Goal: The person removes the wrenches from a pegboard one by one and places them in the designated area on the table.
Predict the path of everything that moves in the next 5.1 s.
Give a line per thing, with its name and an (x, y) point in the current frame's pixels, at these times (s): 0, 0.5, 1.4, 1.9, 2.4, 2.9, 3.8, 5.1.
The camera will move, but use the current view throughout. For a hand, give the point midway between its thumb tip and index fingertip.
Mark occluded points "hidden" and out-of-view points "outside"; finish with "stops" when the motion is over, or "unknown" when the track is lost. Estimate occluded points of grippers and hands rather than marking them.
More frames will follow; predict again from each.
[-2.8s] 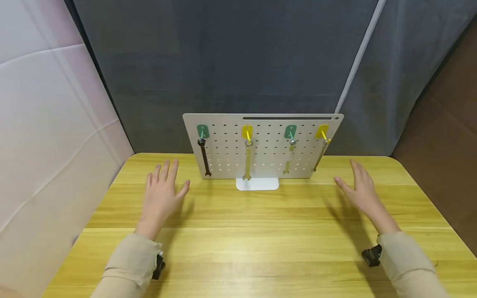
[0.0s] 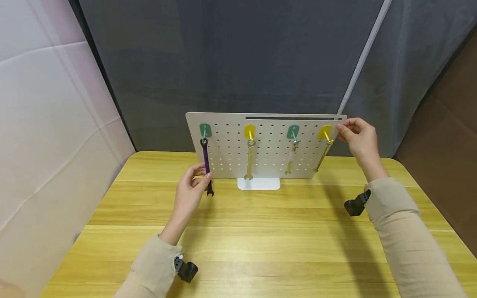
purple wrench: (207, 166) (206, 167) (206, 166) (206, 170) (195, 186) (182, 196) (170, 206) (170, 211)
left hand: (199, 170) (198, 169) (198, 168) (198, 171) (186, 186) (175, 197) (161, 209) (160, 211)

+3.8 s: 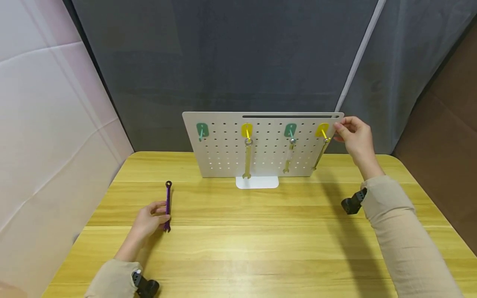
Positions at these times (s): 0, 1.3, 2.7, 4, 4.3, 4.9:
large silver wrench: (247, 159) (247, 159) (247, 159) (252, 170) (253, 172) (255, 174)
left hand: (159, 209) (159, 211) (234, 167) (242, 175) (243, 176) (246, 174)

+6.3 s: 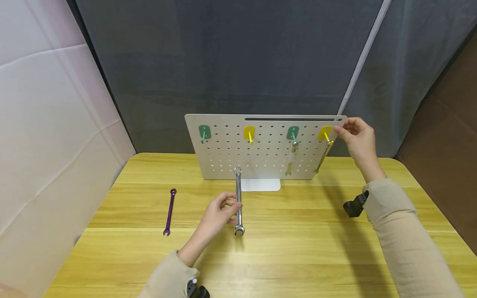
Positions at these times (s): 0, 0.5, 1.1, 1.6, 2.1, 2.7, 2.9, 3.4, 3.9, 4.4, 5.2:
large silver wrench: (239, 201) (224, 211) (206, 212) (201, 212) stops
left hand: (231, 201) (216, 213) (199, 212) (193, 213) (192, 214) (191, 214) (192, 215) (192, 213) (210, 191) (250, 175) (279, 170)

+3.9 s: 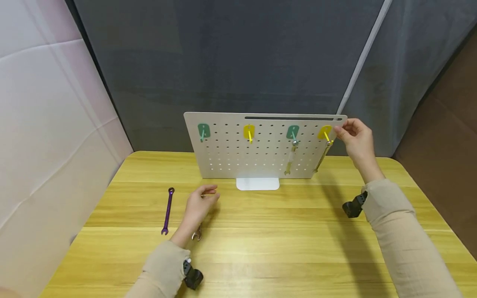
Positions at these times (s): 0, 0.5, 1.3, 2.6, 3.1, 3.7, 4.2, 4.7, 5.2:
small wrench with white label: (291, 158) (291, 158) (291, 158) (295, 167) (295, 165) (292, 173) (282, 188) (262, 200) (240, 208)
left hand: (208, 190) (249, 175) (278, 169) (286, 171) (286, 169) (284, 176) (273, 188) (253, 199) (232, 212)

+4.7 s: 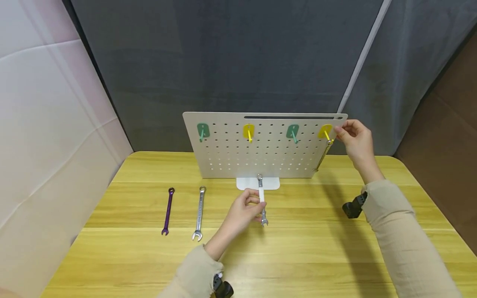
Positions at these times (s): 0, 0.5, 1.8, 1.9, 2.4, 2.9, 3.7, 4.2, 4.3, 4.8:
small wrench with white label: (262, 199) (240, 208) (235, 217) stops
left hand: (253, 199) (232, 212) (226, 218) (226, 219) (226, 219) (219, 206) (178, 147) (176, 130) (176, 125) (180, 117)
right hand: (324, 128) (325, 128) (324, 129) (324, 129) (324, 129) (324, 129) (323, 143) (316, 149) (316, 150) (313, 154)

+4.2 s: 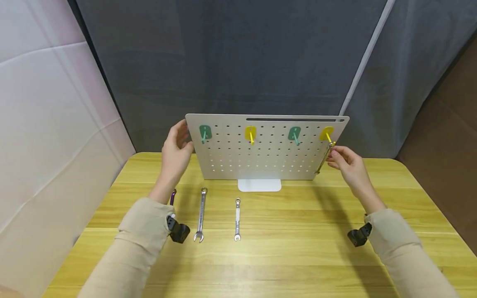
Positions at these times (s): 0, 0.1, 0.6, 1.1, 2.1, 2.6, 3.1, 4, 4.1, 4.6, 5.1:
medium silver wrench: (325, 157) (325, 157) (326, 163) (328, 166) (333, 167) (309, 179) (278, 201) (266, 216) stops
left hand: (178, 131) (178, 127) (183, 119) stops
right hand: (318, 151) (317, 152) (315, 156) (316, 160) (320, 158) (296, 170) (266, 195) (255, 209) stops

